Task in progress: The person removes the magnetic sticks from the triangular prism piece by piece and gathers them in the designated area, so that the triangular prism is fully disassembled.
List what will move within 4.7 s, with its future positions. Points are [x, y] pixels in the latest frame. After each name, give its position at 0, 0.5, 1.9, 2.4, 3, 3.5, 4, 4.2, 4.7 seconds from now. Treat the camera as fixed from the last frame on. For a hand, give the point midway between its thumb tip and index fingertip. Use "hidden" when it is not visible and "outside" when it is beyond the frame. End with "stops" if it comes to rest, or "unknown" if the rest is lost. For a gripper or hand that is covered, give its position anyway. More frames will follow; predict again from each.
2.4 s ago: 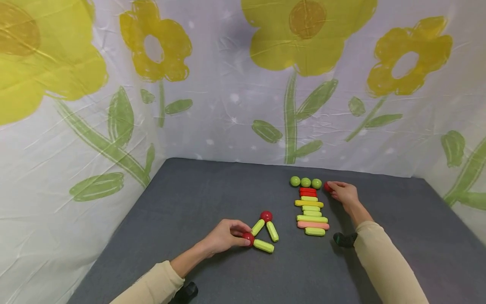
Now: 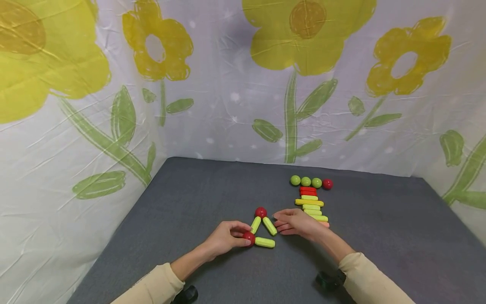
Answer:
short lime-green magnetic stick: [270, 225] [268, 226] [273, 227] [282, 221] [303, 217] [313, 223] [318, 233] [320, 238] [323, 240]
right hand: [269, 215] [262, 220] [262, 222] [274, 214] [297, 210] [309, 216] [315, 227] [316, 233] [320, 235]

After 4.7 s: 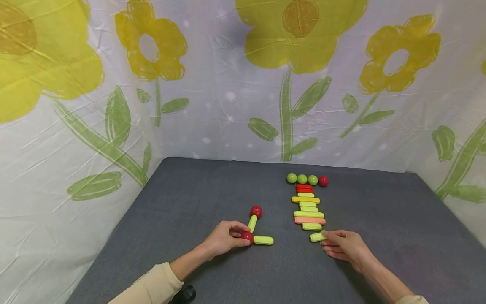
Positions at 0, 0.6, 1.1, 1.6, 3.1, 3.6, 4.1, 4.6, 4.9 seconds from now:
right hand: [316, 232] [317, 233] [318, 234] [321, 221] [254, 232] [251, 237] [252, 240] [255, 240] [259, 230]

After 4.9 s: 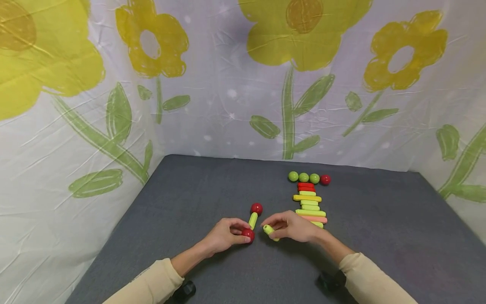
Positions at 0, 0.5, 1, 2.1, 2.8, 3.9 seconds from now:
short lime-green magnetic stick: [271, 232] [286, 226] [299, 229] [317, 238] stops
right hand: [260, 229] [277, 218] [290, 219] [313, 233] [319, 235] [318, 241]

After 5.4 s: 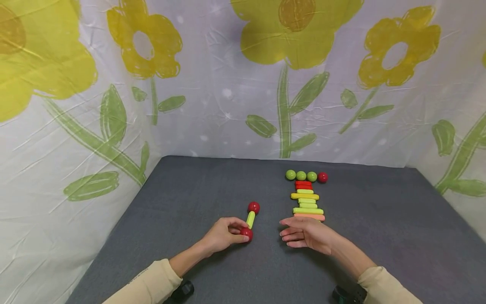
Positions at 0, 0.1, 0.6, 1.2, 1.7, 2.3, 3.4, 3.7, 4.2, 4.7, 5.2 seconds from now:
red magnetic ball: [254, 208] [254, 208] [254, 208] [254, 208] [254, 207] [255, 207] [261, 197] [262, 198] [276, 193] [301, 187] [324, 180]
right hand: [276, 221] [274, 218] [263, 206] [250, 196] [248, 203] [248, 207] [253, 197] [255, 194] [271, 189] [296, 181] [319, 176]

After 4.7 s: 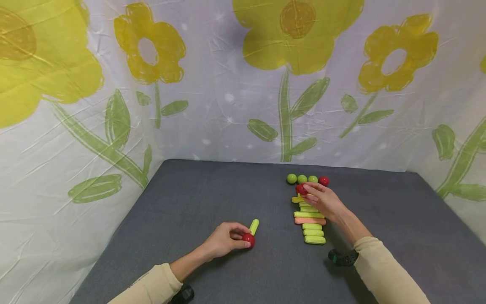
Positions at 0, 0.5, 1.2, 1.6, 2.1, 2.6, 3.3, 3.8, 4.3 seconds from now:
red magnetic ball: [302, 190] [325, 183] [338, 184] [335, 183] stops
right hand: [297, 184] [320, 179] [333, 178] [330, 178] [328, 178] [332, 177] [326, 176] [293, 191] [259, 216]

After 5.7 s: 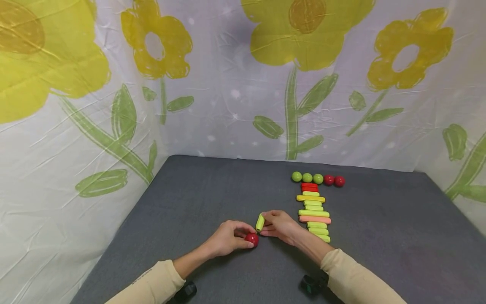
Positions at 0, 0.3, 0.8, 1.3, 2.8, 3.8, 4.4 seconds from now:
short lime-green magnetic stick: [260, 222] [262, 221] [277, 215] [298, 216] [324, 246] stops
right hand: [255, 214] [258, 212] [274, 207] [296, 208] [325, 240] [327, 247] [316, 252]

